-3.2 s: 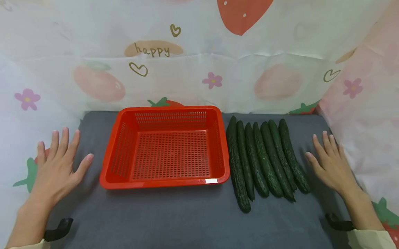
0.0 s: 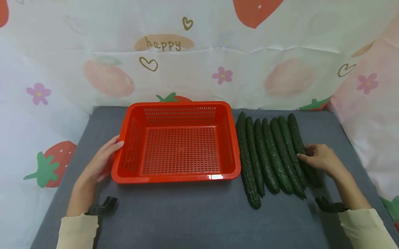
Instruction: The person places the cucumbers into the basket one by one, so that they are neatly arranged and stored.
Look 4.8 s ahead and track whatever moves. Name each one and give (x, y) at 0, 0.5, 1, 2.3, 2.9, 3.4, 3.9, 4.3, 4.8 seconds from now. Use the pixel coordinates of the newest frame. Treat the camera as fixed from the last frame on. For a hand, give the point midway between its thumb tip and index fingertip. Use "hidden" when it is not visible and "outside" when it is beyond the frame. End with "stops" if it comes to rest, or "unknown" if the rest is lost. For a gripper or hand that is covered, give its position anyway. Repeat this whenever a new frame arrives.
dark green cucumber: (302, 151) (302, 152) (303, 154) (277, 138) (258, 132) (243, 124) (223, 121) (204, 124) (185, 141)
right hand: (292, 149) (293, 150) (294, 150) (269, 138) (253, 136) (240, 131) (222, 128) (209, 131) (195, 143)

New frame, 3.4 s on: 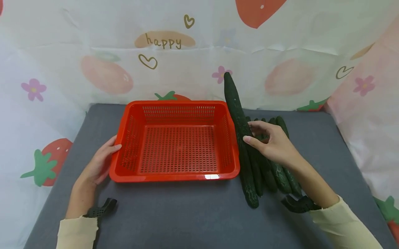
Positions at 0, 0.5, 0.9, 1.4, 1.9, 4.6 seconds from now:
dark green cucumber: (242, 124) (222, 121) (203, 124) (184, 140) (183, 161) (183, 161)
right hand: (239, 131) (221, 128) (208, 131) (194, 143) (189, 140) (262, 139)

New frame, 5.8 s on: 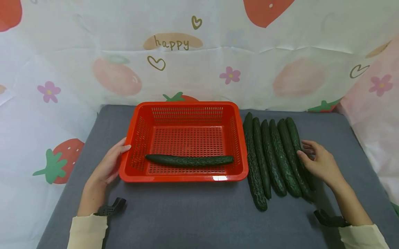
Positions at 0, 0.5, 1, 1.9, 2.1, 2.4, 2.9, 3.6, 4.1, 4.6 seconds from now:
dark green cucumber: (299, 154) (299, 154) (299, 153) (305, 154) (304, 153) (305, 153) (309, 149) (294, 144) (283, 139) (271, 138)
right hand: (289, 145) (288, 147) (289, 147) (293, 149) (294, 150) (292, 150) (298, 146) (284, 142) (274, 140) (266, 140)

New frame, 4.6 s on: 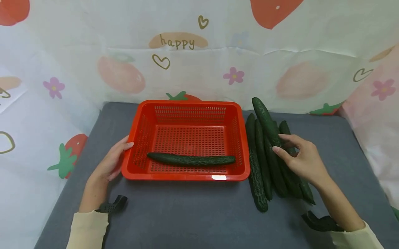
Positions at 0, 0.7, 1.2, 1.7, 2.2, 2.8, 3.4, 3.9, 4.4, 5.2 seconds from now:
dark green cucumber: (274, 140) (261, 135) (250, 132) (233, 130) (209, 139) (200, 167) stops
right hand: (268, 142) (255, 138) (243, 136) (229, 135) (212, 143) (199, 146) (215, 146) (236, 140) (251, 137) (274, 140)

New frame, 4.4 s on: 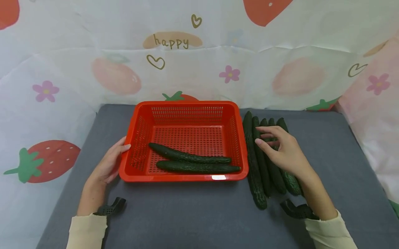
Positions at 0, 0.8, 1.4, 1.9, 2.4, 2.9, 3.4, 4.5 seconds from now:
dark green cucumber: (282, 125) (282, 125) (282, 125) (294, 159) stops
right hand: (249, 135) (272, 137) (278, 142) (279, 143) (280, 145) stops

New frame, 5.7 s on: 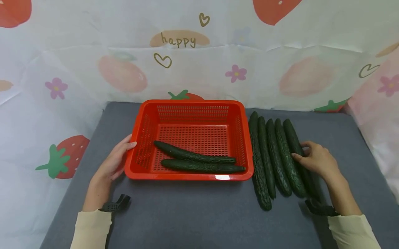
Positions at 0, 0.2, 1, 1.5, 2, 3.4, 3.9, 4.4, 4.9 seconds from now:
dark green cucumber: (300, 160) (299, 160) (300, 160) (301, 156) (298, 148) (263, 133) (246, 128) (229, 127) (216, 128)
right hand: (287, 147) (287, 148) (289, 149) (290, 146) (287, 140) (253, 131) (237, 129) (224, 129) (212, 129)

